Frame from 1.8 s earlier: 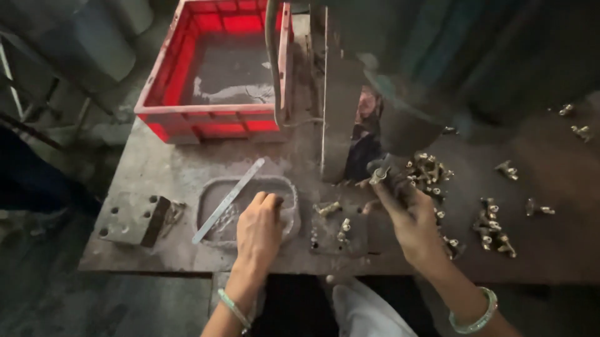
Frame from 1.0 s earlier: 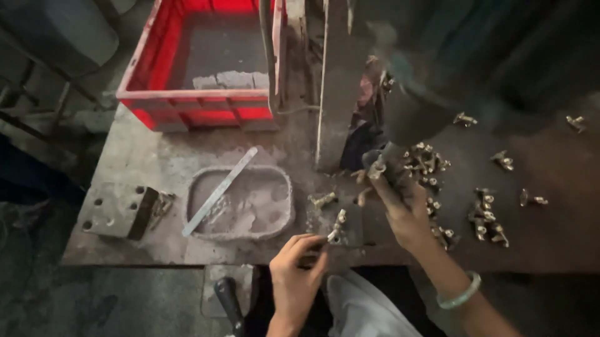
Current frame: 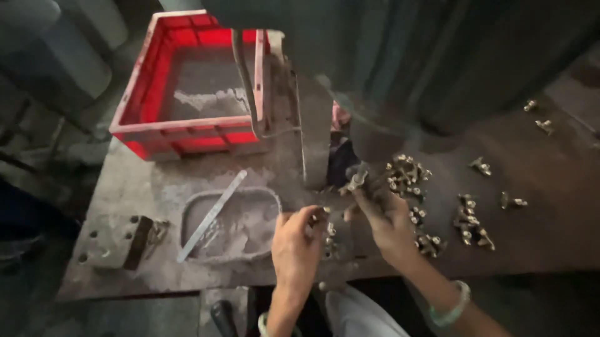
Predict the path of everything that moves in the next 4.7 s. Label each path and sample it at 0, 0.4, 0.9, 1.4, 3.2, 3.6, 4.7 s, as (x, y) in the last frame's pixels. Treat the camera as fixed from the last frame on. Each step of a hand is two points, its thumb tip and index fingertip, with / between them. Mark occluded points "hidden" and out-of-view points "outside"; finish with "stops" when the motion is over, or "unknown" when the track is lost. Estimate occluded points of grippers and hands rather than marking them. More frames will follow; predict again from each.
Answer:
brass valve fitting: (355, 182) (358, 186) (356, 186) (352, 235) hidden hidden hidden
brass valve fitting: (320, 214) (310, 240) (313, 247) (334, 219) (355, 183) stops
left hand: (319, 227)/(317, 212) (312, 249)/(306, 234) (313, 253)/(303, 232) (328, 230)/(338, 206) (403, 188)/(410, 182) (382, 272)/(384, 262) (383, 266)/(385, 254)
right hand: (358, 196)/(352, 187) (357, 194)/(350, 185) (360, 196)/(352, 187) (356, 233)/(349, 220) (359, 193)/(352, 185) (366, 192)/(356, 188) (367, 189)/(353, 178)

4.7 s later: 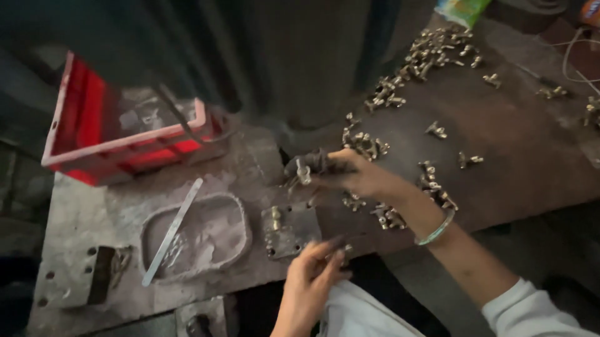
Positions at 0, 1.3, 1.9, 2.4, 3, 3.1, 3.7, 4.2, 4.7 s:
brass valve fitting: (303, 173) (305, 173) (307, 179) (308, 177) (306, 180) (307, 177) (305, 176) (310, 175) (323, 202)
brass valve fitting: (276, 218) (276, 218) (276, 218) (276, 218) (281, 221) (285, 215) (284, 242) (283, 219) (282, 210)
brass valve fitting: (344, 253) (287, 223) stops
small tapered metal pin: hidden hidden (234, 224) (290, 250) hidden hidden hidden hidden hidden
left hand: (346, 256)/(348, 243) (219, 240)/(223, 226) (229, 236)/(229, 228) (292, 266)/(286, 255) (277, 230)/(266, 222) (280, 231)/(270, 224) (278, 254)/(268, 235) (273, 238)/(257, 215) (276, 232)/(279, 205)
right hand: (316, 182)/(301, 173) (307, 187)/(299, 182) (309, 192)/(300, 186) (308, 190)/(301, 184) (308, 190)/(301, 185) (308, 191)/(302, 187) (308, 188)/(301, 181) (313, 189)/(306, 183) (333, 223)/(327, 212)

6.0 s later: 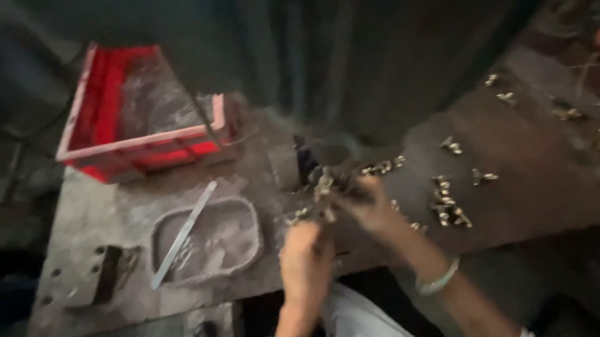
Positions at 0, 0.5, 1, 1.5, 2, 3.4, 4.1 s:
brass valve fitting: hidden hidden hidden (341, 236) (300, 240) stops
left hand: (330, 237)/(326, 221) (440, 199)/(445, 197) (355, 226)/(364, 221) (325, 266)/(335, 240) (346, 241)/(348, 227) (279, 263)/(276, 254) (293, 263)/(286, 256)
right hand: (329, 197)/(324, 196) (323, 193)/(319, 186) (297, 187)/(313, 182) (300, 200)/(320, 203) (293, 198)/(307, 204) (296, 178)/(296, 179) (294, 178)/(297, 182)

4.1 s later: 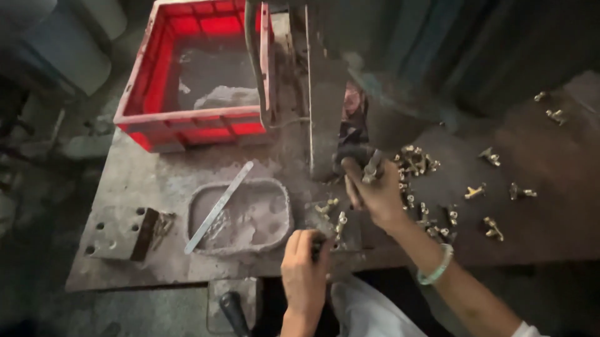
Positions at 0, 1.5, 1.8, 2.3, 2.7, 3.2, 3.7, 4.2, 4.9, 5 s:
brass valve fitting: (371, 170) (362, 204) (359, 213) (212, 74) hidden hidden hidden hidden hidden hidden
brass valve fitting: (326, 207) (326, 207) (326, 207) (326, 207) (370, 183) (370, 160) (361, 167) (364, 165) stops
brass valve fitting: (493, 229) (493, 229) (493, 229) (493, 229) (493, 229) (493, 229) (504, 222) (378, 262) (360, 242) (357, 239)
left hand: (328, 245)/(322, 237) (343, 214)/(350, 190) (340, 229)/(335, 212) (300, 210)/(295, 191) (373, 203)/(355, 173) (411, 249)/(415, 217) (496, 227)/(500, 220) (379, 262)/(379, 256) (348, 223)/(352, 209) (371, 209)/(372, 200)
right hand: (345, 161)/(346, 167) (354, 211)/(356, 192) (362, 229)/(362, 213) (366, 236)/(359, 224) (353, 191)/(351, 181) (356, 158)/(361, 161) (353, 170)/(367, 172) (354, 182)/(375, 192) (351, 177)/(367, 187) (349, 178)/(361, 185)

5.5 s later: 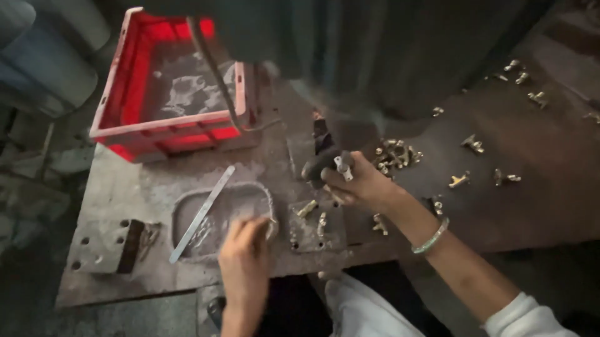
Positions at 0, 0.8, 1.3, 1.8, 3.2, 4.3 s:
brass valve fitting: (343, 167) (339, 171) (338, 174) (344, 173) (337, 242) hidden
brass valve fitting: (307, 209) (307, 209) (307, 209) (307, 209) (307, 209) (347, 176)
small tapered metal pin: (333, 211) (280, 224) hidden hidden hidden hidden
left hand: (268, 237)/(274, 224) (278, 239)/(277, 230) (317, 251)/(309, 245) (307, 224)/(305, 203) (328, 252)/(323, 238) (329, 231)/(318, 206)
right hand: (324, 171)/(330, 179) (318, 167)/(317, 167) (317, 166)/(322, 174) (319, 166)/(326, 176) (355, 248)/(354, 227) (328, 171)/(335, 170)

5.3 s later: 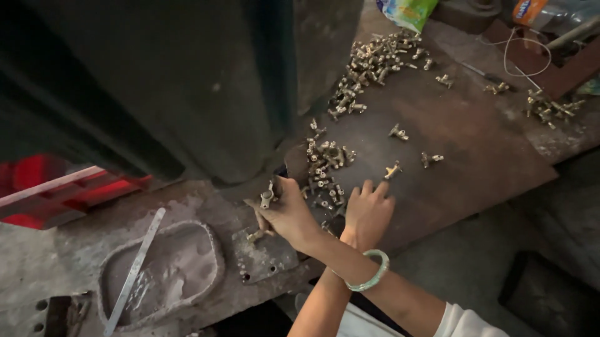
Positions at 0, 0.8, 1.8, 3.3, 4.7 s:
left hand: (381, 214)/(384, 208) (350, 178)/(350, 169) (275, 274)/(268, 240) (199, 261)/(200, 250) (252, 252)/(246, 232)
right hand: (246, 199)/(253, 200) (247, 196)/(255, 201) (243, 218)/(266, 224) (242, 195)/(254, 210) (243, 197)/(244, 198)

